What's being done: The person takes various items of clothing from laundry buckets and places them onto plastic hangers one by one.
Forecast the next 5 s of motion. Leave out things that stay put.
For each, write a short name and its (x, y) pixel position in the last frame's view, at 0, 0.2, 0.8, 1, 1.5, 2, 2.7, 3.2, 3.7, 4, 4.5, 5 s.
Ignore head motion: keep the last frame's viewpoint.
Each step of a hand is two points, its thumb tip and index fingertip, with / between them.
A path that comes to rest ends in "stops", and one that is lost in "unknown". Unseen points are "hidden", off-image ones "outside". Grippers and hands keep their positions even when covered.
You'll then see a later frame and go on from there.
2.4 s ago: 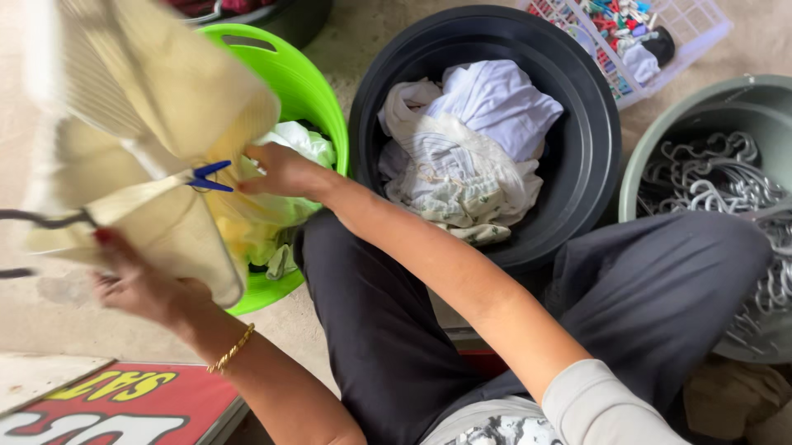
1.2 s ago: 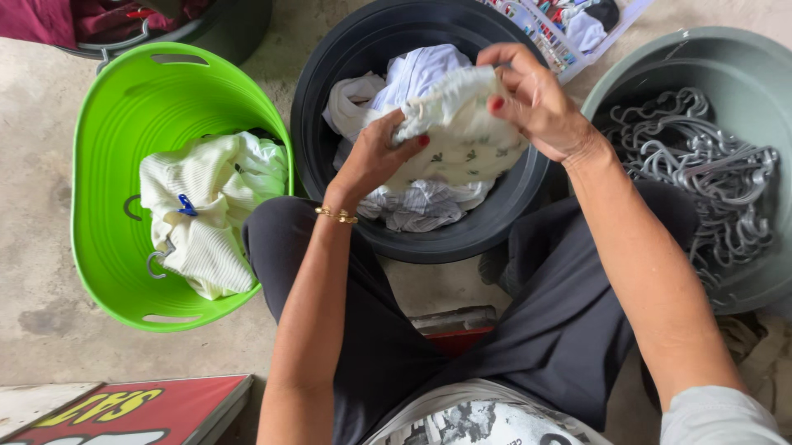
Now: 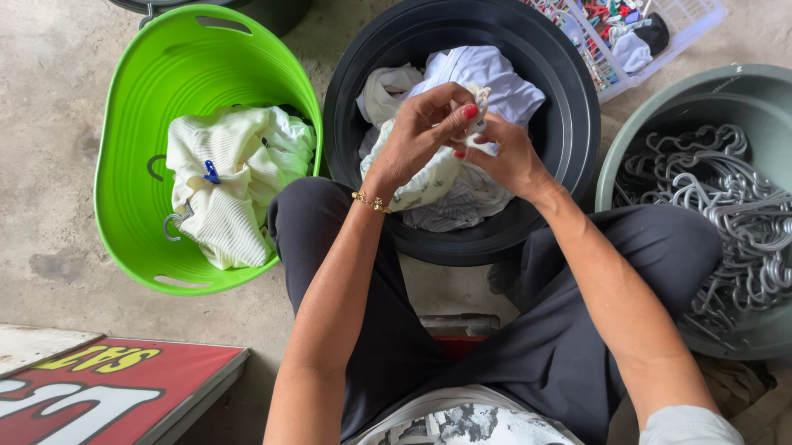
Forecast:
cream ribbed garment clipped on a hanger: (220, 188) (220, 188) (220, 188) (220, 188) (246, 221) (197, 227) (226, 188) (233, 228) stops
cactus-print drawstring shorts: (421, 161) (444, 166) (416, 176) (338, 154) (210, 191) (196, 162) (247, 148) (244, 139) stops
white collared shirt: (390, 93) (390, 93) (390, 93) (390, 93) (390, 93) (390, 93) (390, 93) (479, 143) (512, 176) (566, 127) (484, 114) (556, 121)
left hand: (475, 110)/(478, 114) (484, 159)/(460, 110) (430, 108)/(425, 112) (304, 116)/(304, 114) (248, 230)/(232, 236) (212, 220)/(192, 201) (207, 206)/(202, 194) (394, 129)/(387, 92) (477, 216)/(466, 186) (504, 155)/(516, 117) (450, 64)/(479, 66) (500, 135)/(473, 72)
right hand: (457, 150)/(456, 128) (488, 118)/(483, 114) (447, 109)/(441, 106) (317, 99)/(312, 99) (183, 160)/(186, 165) (182, 156)/(144, 138) (264, 120)/(246, 68) (486, 187)/(518, 150) (529, 160)/(523, 153) (666, 100)/(639, 91) (494, 182)/(505, 136) (649, 76)/(618, 62)

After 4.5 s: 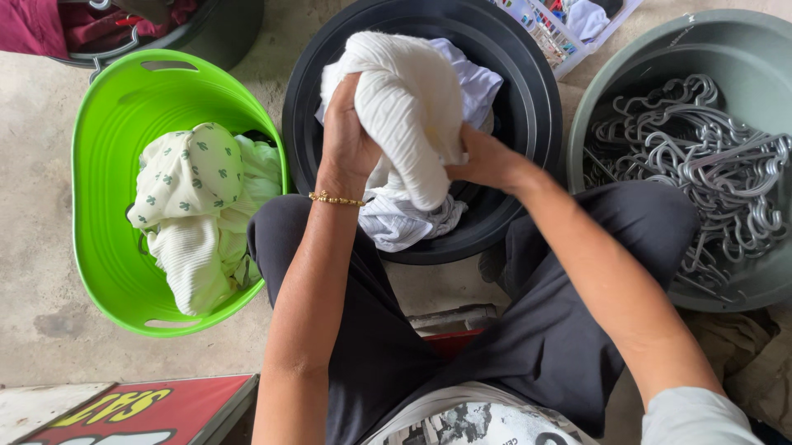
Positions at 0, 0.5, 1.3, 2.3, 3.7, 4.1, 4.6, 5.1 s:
white collared shirt: (402, 111) (462, 107) (445, 136) (396, 143) (514, 111) (486, 81) (459, 78) (434, 130)
left hand: (359, 68)/(388, 65) (424, 128)/(386, 71) (371, 91)/(305, 27) (369, 103)/(377, 92) (387, 130)/(395, 100) (330, 58)/(340, 42) (293, 54)/(305, 39) (367, 110)/(357, 99)
right hand: (441, 174)/(446, 125) (543, 45)/(512, 36) (496, 85)/(476, 89) (464, 171)/(466, 112) (546, 90)/(540, 81) outside (597, 16)/(601, 4) (513, 91)/(501, 88)

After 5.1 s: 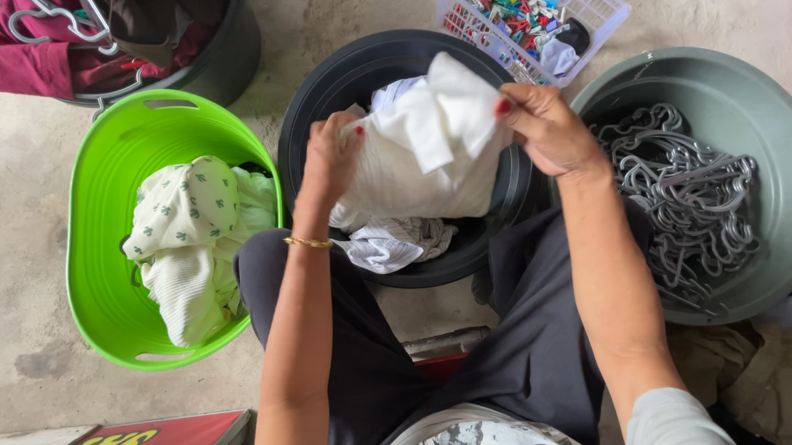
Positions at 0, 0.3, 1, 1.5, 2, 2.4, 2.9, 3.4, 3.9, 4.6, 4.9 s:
white collared shirt: (427, 148) (446, 149) (465, 146) (574, 195) (586, 231) (580, 224) (525, 188) (428, 249) (442, 187) (419, 181) (433, 179)
bunch of gray plastic hangers: hidden hidden (685, 204) (685, 204) (685, 204) (702, 220) (709, 207) (457, 69) (394, 118) (373, 90) (373, 90)
gray plastic hanger: hidden hidden hidden hidden hidden hidden hidden hidden hidden (543, 61) (487, 166)
left hand: (365, 132)/(355, 122) (424, 149)/(408, 147) (432, 120)/(443, 107) (625, 180)/(629, 162) (680, 238)/(685, 225) (657, 217)/(658, 204) (523, 172)/(547, 158) (410, 261)/(425, 236) (406, 171)/(396, 155) (383, 149)/(366, 136) (397, 146)/(389, 141)
right hand: (498, 113)/(487, 110) (501, 112)/(497, 120) (478, 123)/(479, 100) (635, 186)/(628, 185) (703, 224)/(701, 273) (709, 235)/(705, 263) (703, 223)/(717, 229) (523, 91)/(517, 80) (437, 122)/(439, 100) (586, 39)/(576, 36) (517, 144)/(512, 135)

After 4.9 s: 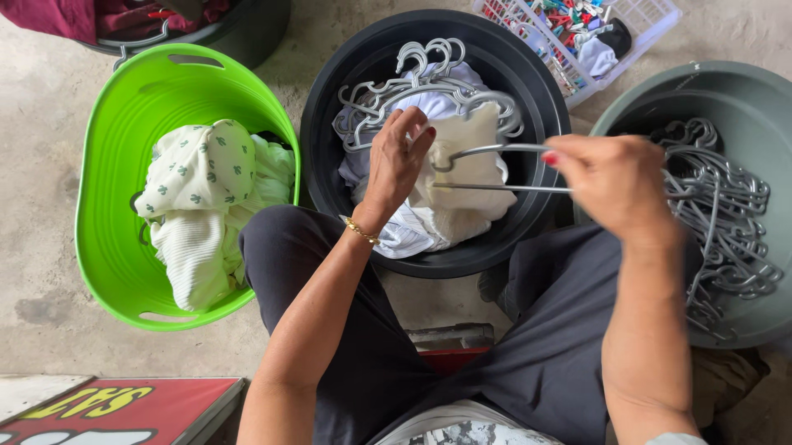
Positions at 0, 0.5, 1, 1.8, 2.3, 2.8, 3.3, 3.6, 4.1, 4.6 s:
white collared shirt: (460, 173) (460, 177) (440, 158) (431, 158) (440, 156) (450, 150) (453, 183) (489, 167) (467, 167) (426, 184)
gray plastic hanger: (520, 167) (479, 135) (440, 82) (426, 91) (434, 100) (446, 105) (457, 136) (465, 138) (448, 164) (418, 196)
left hand: (428, 137)/(421, 131) (442, 149)/(438, 122) (424, 127)/(421, 117) (380, 130)/(378, 111) (371, 134)/(382, 104) (378, 135)/(392, 102) (445, 145)/(439, 100) (458, 159)/(457, 152) (467, 172)/(472, 156) (450, 186)/(458, 178)
right hand: (554, 148)/(549, 138) (535, 129)/(541, 122) (441, 165)/(476, 131) (498, 133)/(487, 131) (494, 147)/(495, 120) (555, 133)/(536, 103) (513, 134)/(505, 136) (552, 114)/(540, 110) (553, 132)/(534, 120) (473, 163)/(478, 144)

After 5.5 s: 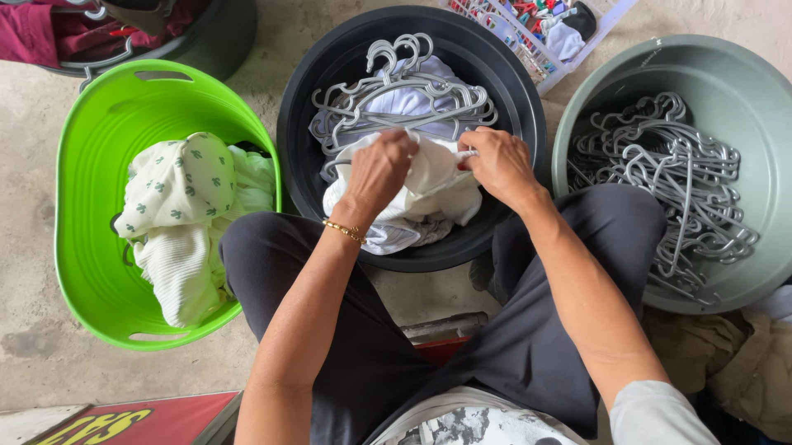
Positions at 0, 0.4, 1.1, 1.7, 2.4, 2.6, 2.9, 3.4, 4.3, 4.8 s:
white collared shirt: (421, 183) (434, 180) (431, 168) (424, 173) (421, 179) (421, 178) (409, 192) (437, 165) (437, 161) (460, 149)
gray plastic hanger: (396, 158) (378, 163) (374, 156) (382, 170) (389, 185) (390, 182) (390, 184) (404, 163) (443, 142) (486, 111)
left hand: (407, 164)/(411, 148) (394, 169)/(406, 139) (402, 147)/(404, 130) (393, 142)/(396, 133) (401, 131)/(399, 136) (396, 126)/(397, 129) (413, 136)/(414, 118) (380, 139)/(373, 145) (372, 119)/(378, 122) (401, 123)/(411, 127)
right hand: (465, 160)/(463, 149) (484, 161)/(479, 132) (472, 146)/(489, 147) (459, 151)/(458, 141) (460, 145)/(458, 140) (460, 151)/(458, 146) (433, 182)/(417, 134) (476, 125)/(468, 102) (458, 144)/(462, 124) (495, 121)/(503, 109)

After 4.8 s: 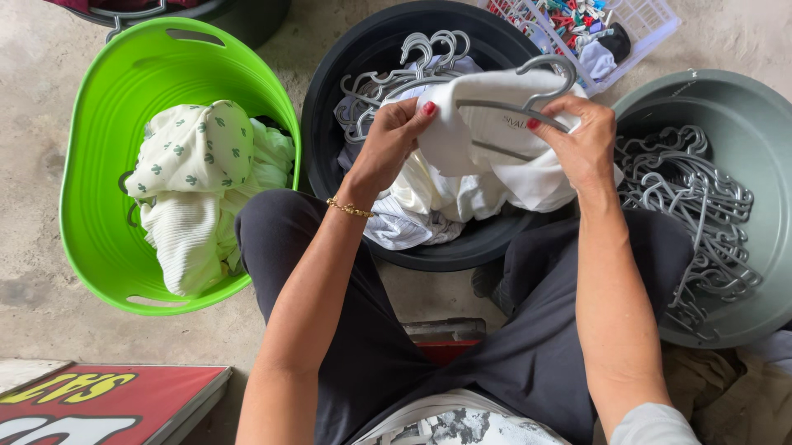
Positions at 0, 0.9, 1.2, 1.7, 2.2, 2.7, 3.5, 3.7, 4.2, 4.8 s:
white collared shirt: (489, 148) (466, 99) (462, 93) (500, 86) (487, 90) (371, 85) (199, 164) (227, 152) (215, 186) (215, 186)
bunch of gray plastic hangers: (415, 77) (415, 77) (415, 77) (415, 77) (415, 77) (415, 77) (415, 77) (415, 77) (393, 109) (417, 101)
gray plastic hanger: (520, 114) (461, 41) (436, 37) (488, 32) (481, 23) (269, 133) (115, 212) (159, 175) (142, 199) (142, 199)
left hand: (435, 114)/(443, 119) (368, 71)/(357, 83) (342, 67)/(338, 79) (388, 100)/(379, 100) (365, 88)/(369, 93) (174, 82)/(197, 73) (162, 227)/(180, 242) (205, 217)/(183, 236) (427, 165)/(414, 146) (433, 207)/(433, 194)
right hand: (527, 124)/(537, 113) (541, 128)/(586, 64) (503, 141)/(567, 83) (431, 182)/(444, 150) (385, 196)/(375, 170) (377, 167)/(376, 119) (347, 158)/(341, 138) (427, 194)/(431, 184) (442, 162)/(494, 125) (439, 177)/(451, 149)

